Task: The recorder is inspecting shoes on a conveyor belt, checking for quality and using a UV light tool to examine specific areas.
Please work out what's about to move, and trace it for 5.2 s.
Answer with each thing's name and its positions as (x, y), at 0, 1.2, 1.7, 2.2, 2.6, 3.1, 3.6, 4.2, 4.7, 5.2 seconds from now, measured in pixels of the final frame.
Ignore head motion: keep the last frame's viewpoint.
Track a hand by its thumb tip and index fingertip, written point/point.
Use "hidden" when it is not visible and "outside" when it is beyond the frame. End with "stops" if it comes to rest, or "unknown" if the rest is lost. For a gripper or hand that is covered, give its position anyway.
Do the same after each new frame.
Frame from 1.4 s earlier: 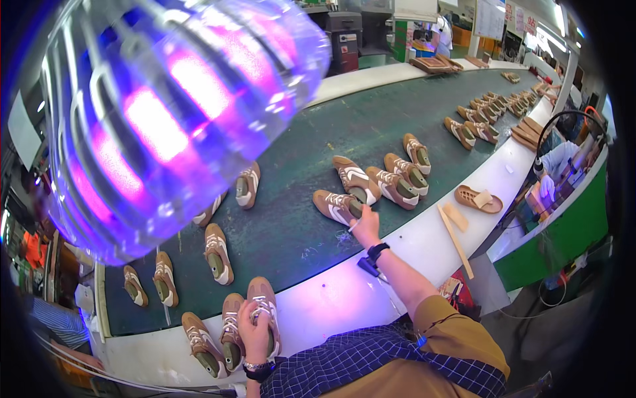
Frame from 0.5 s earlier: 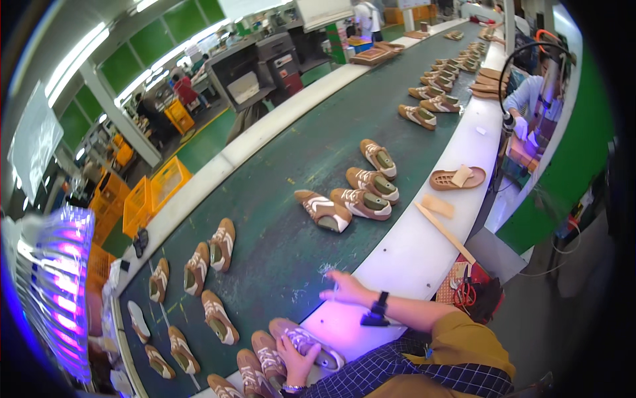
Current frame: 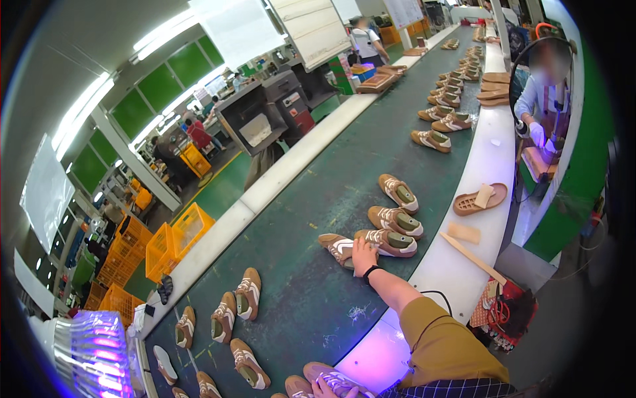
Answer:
brown sneaker with white stripes: (336, 381) (352, 387) (352, 381) outside outside (359, 393) (353, 390) (346, 387) outside (335, 387)
brown sneaker with white stripes: (343, 251) (355, 348) (371, 369) (373, 384) (377, 383) (383, 370) (368, 360) (367, 380) (373, 384) (370, 366)
left hand: (355, 388)/(319, 377) (330, 361)/(314, 357) (335, 365)/(325, 361) outside/(329, 394) outside/(350, 386) outside/(349, 380) unknown
right hand: (358, 260)/(359, 239) (339, 330)/(347, 319) (359, 355)/(357, 345) (382, 376)/(368, 357) (394, 373)/(370, 357) (403, 363)/(383, 357) (374, 334)/(361, 348) (398, 366)/(374, 366) (402, 387)/(382, 366) (383, 352)/(368, 351)

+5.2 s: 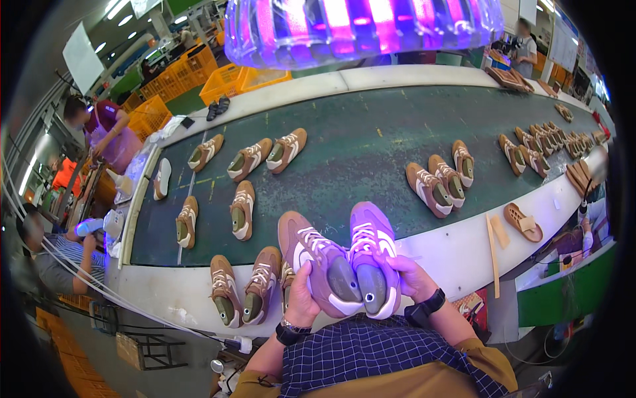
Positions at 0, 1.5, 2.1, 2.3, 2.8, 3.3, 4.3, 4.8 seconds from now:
brown sneaker with white stripes: (318, 265) hidden (313, 259) (311, 259) (316, 246) (302, 227) (276, 193) (276, 193)
brown sneaker with white stripes: (375, 259) (405, 241) (409, 243) (411, 241) (403, 253) (388, 258) (319, 130) (319, 130)
brown sneaker with white stripes: (428, 189) (428, 189) (428, 189) (428, 189) (428, 189) (428, 189) (418, 192) (393, 237)
right hand: (386, 258)/(369, 251) (410, 246)/(401, 238) (408, 251)/(405, 240) (407, 251)/(407, 240) (415, 255)/(404, 245) (402, 252)/(385, 250) (411, 208)/(424, 204) (383, 256)/(382, 254)

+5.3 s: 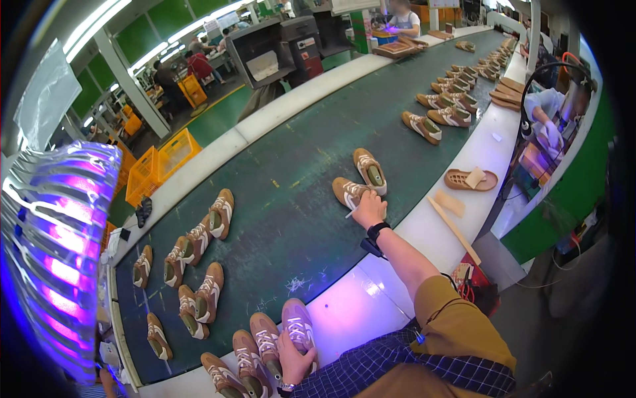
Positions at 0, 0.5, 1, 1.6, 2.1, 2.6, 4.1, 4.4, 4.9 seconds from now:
brown sneaker with white stripes: (299, 331) (299, 331) (278, 334) stops
brown sneaker with white stripes: (353, 196) (352, 220) (321, 307) (318, 314) (317, 308) (317, 315) (307, 330) (307, 340) (311, 344)
brown sneaker with white stripes: (370, 171) (370, 171) (370, 171) (365, 167) (365, 169) (346, 280) (318, 333) (319, 341) (325, 342)
left hand: (315, 349)/(286, 332) (314, 350)/(290, 330) (307, 358)/(293, 338) (294, 342)/(278, 330) (299, 309)/(279, 292) (333, 322)/(307, 306) (294, 317)/(288, 307) (299, 337)/(290, 321) (309, 347)/(299, 328)
right hand: (354, 208)/(364, 196) (358, 227)/(366, 220) (333, 333)/(341, 316) (362, 186)/(374, 176) (361, 189)/(372, 182) (353, 299)/(360, 286) (333, 310)/(327, 297) (340, 323)/(330, 308) (347, 321)/(336, 306)

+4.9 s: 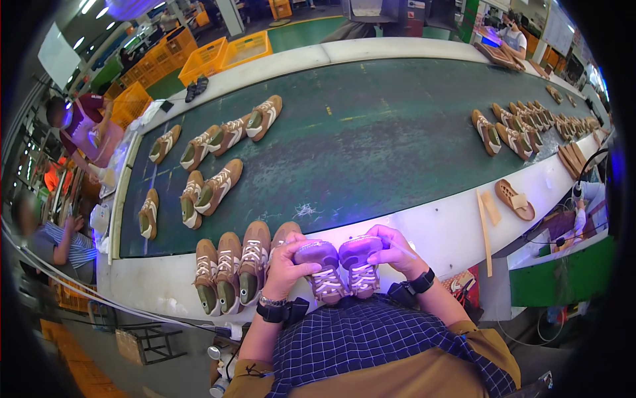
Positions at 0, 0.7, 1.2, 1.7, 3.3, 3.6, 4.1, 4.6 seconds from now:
brown sneaker with white stripes: (320, 270) (324, 264) (321, 257) (318, 258) (289, 244) stops
brown sneaker with white stripes: (361, 265) (361, 257) (367, 245) (367, 250) (387, 226) stops
left hand: (321, 270)/(320, 246) (316, 277)/(321, 253) (293, 246)/(315, 252) (288, 251)/(310, 255) (272, 249)/(279, 235) (277, 248)/(285, 236) stops
right hand: (371, 260)/(365, 241) (371, 260)/(355, 246) (380, 221)/(361, 232) (385, 234)/(361, 240) (396, 224)/(388, 214) (397, 226)/(389, 218) stops

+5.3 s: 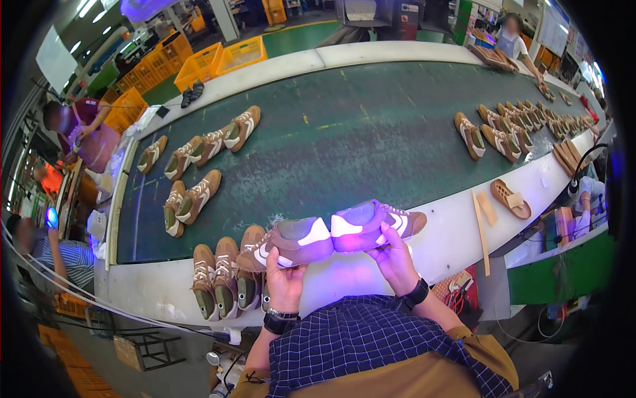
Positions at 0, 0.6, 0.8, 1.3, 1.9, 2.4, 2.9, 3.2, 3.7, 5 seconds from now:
brown sneaker with white stripes: (287, 244) (284, 248) (278, 249) (279, 251) (334, 263) (336, 255) (327, 259) stops
brown sneaker with white stripes: (378, 226) (378, 228) (381, 227) (382, 229) (390, 251) (387, 259) (385, 259) (386, 260) (384, 260) (372, 260)
brown sneaker with white stripes: (249, 283) (249, 283) (249, 283) (249, 283) (249, 283) (249, 283) (249, 283) (245, 262) (248, 262) (229, 277)
left hand: (274, 249)/(284, 239) (275, 251)/(282, 242) (274, 253)/(276, 241) (277, 255)/(276, 241) (319, 259)/(331, 250) (333, 272)/(344, 269) (312, 267)/(318, 258) (261, 265)/(241, 256) (264, 280)/(244, 263) (229, 307)/(222, 294)
right hand: (385, 225)/(377, 220) (384, 227)/(377, 221) (384, 229)/(379, 221) (383, 231)/(381, 225) (402, 242)/(390, 237) (399, 250)/(386, 248) (397, 251)/(384, 248) (398, 252)/(385, 249) (395, 252)/(383, 249) (381, 250)/(369, 251)

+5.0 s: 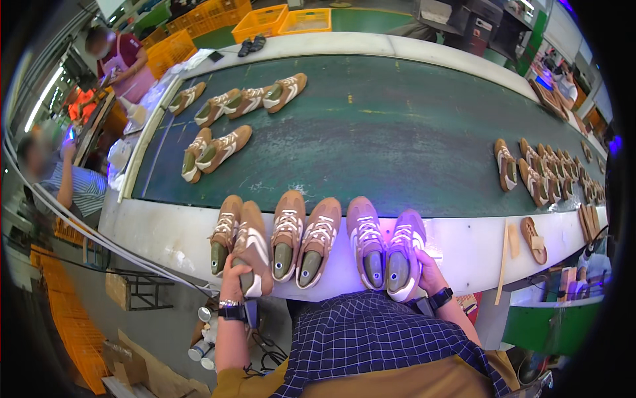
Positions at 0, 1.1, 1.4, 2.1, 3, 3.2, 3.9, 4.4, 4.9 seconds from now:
brown sneaker with white stripes: (404, 255) (405, 245) (403, 251) (401, 252) (412, 228) stops
brown sneaker with white stripes: (253, 249) (355, 231) (349, 241) (353, 247) hidden hidden (317, 219) (316, 218) (309, 220)
left hand: (248, 268)/(243, 252) (340, 278)/(340, 219) (326, 286)/(334, 230) (334, 265)/(348, 229) unknown
right hand: (416, 247)/(404, 244) (424, 267)/(398, 228) (422, 279)/(393, 235) (417, 266)/(398, 230) (429, 227)/(418, 215) (428, 227)/(417, 215) (425, 226)/(415, 215) stops

